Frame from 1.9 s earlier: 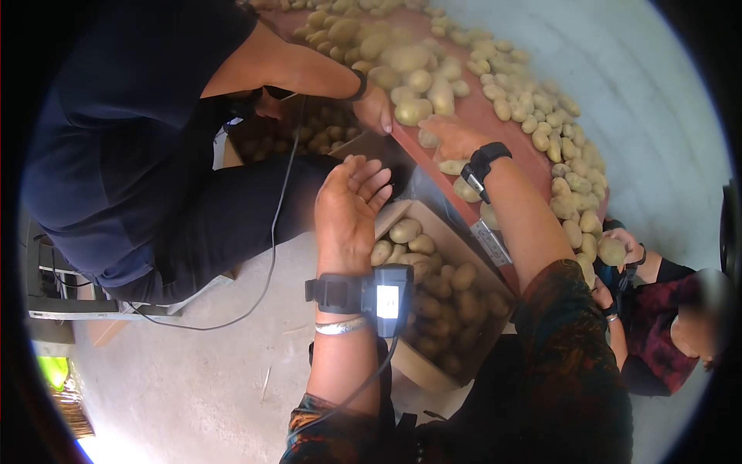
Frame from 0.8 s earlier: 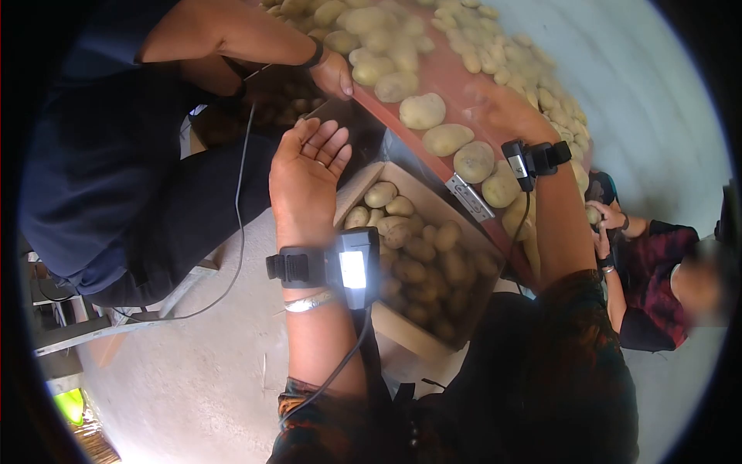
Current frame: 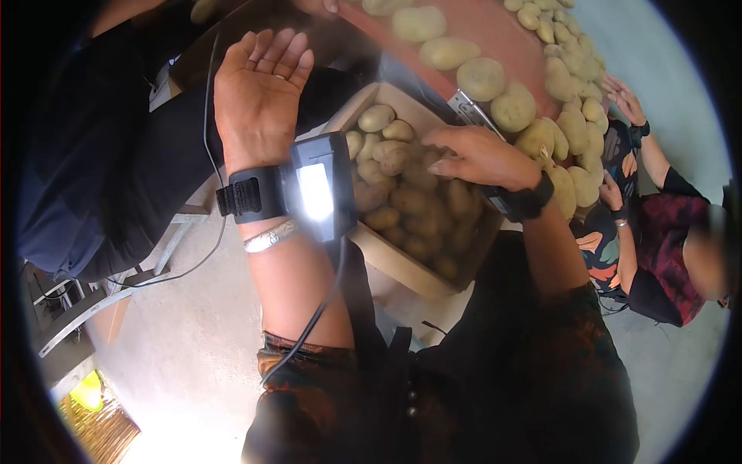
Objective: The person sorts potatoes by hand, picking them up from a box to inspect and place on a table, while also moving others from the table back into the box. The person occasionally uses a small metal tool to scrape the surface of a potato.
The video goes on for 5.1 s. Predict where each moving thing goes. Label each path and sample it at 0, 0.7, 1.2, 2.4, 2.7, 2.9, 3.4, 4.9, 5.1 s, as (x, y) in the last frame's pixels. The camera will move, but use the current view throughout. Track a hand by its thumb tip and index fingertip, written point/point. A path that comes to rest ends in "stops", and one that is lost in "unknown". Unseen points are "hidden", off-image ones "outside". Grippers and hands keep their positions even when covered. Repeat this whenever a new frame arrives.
large pale speckled potato: (392, 157) (391, 156) (388, 157) (482, 87) (466, 92) (487, 108) (490, 109) (552, 200) (556, 196)
left hand: (246, 38)/(271, 34) (247, 35)/(275, 32) (237, 41)/(264, 38) (435, 40)/(461, 62) (442, 53)/(463, 67) (465, 67)/(481, 83) (470, 69)/(485, 78) (561, 215)/(541, 181) (564, 214)/(541, 179)
right hand: (438, 169)/(429, 143) (375, 163)/(378, 147) (381, 173)/(378, 153) (529, 98)/(527, 55) (629, 133)/(627, 121) (607, 157)/(611, 148) (580, 193)/(595, 167) (575, 214)/(578, 180) (579, 211)/(582, 182)

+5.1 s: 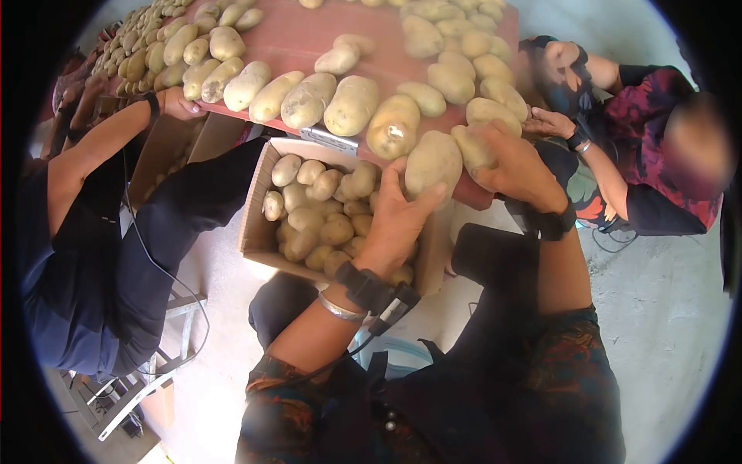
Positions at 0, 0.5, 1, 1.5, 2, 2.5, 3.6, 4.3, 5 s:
smooth oval yellow potato: hidden hidden hidden hidden hidden hidden hidden (273, 206) (185, 195)
left hand: (440, 184)/(415, 157) (452, 199)/(424, 170) (449, 202)/(422, 169) (449, 201)/(423, 164) (448, 199)/(421, 161) (335, 172)/(343, 170) (134, 188)/(145, 177) (123, 192)/(136, 180) (132, 176)/(142, 165)
right hand: (482, 166)/(470, 132) (491, 167)/(486, 131) (530, 115)/(544, 101) (508, 108)/(525, 93) (472, 150)/(476, 129) (368, 201)/(359, 176) (356, 183)/(374, 169) (280, 230)/(265, 189) (362, 211)/(351, 202)

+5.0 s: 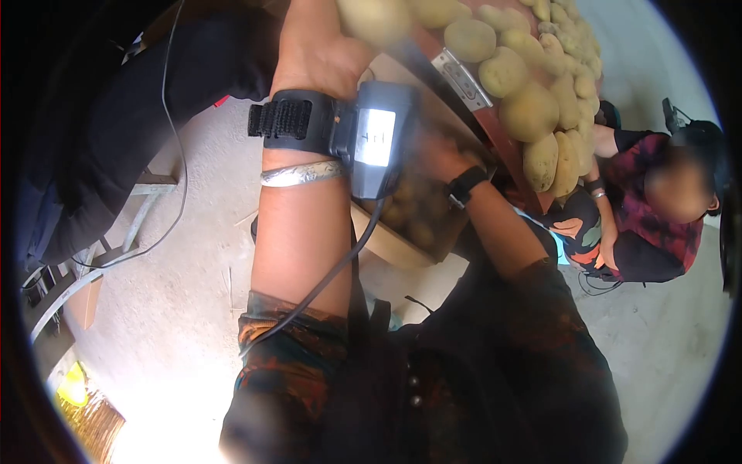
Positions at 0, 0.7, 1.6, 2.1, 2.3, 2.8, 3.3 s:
smooth oval yellow potato: (373, 16) (378, 21) (372, 21) (364, 20) (360, 20) (410, 26) (523, 58)
large oblong tan potato: hidden hidden hidden (462, 121) (557, 100) (567, 122) (592, 127)
left hand: outside outside outside outside outside outside (479, 3)/(485, 25)
right hand: (422, 163)/(411, 151) (410, 193)/(396, 181) (420, 189)/(409, 173) (467, 153)/(461, 108) (557, 128)/(572, 97) (560, 145)/(574, 121) (512, 69)/(528, 36)

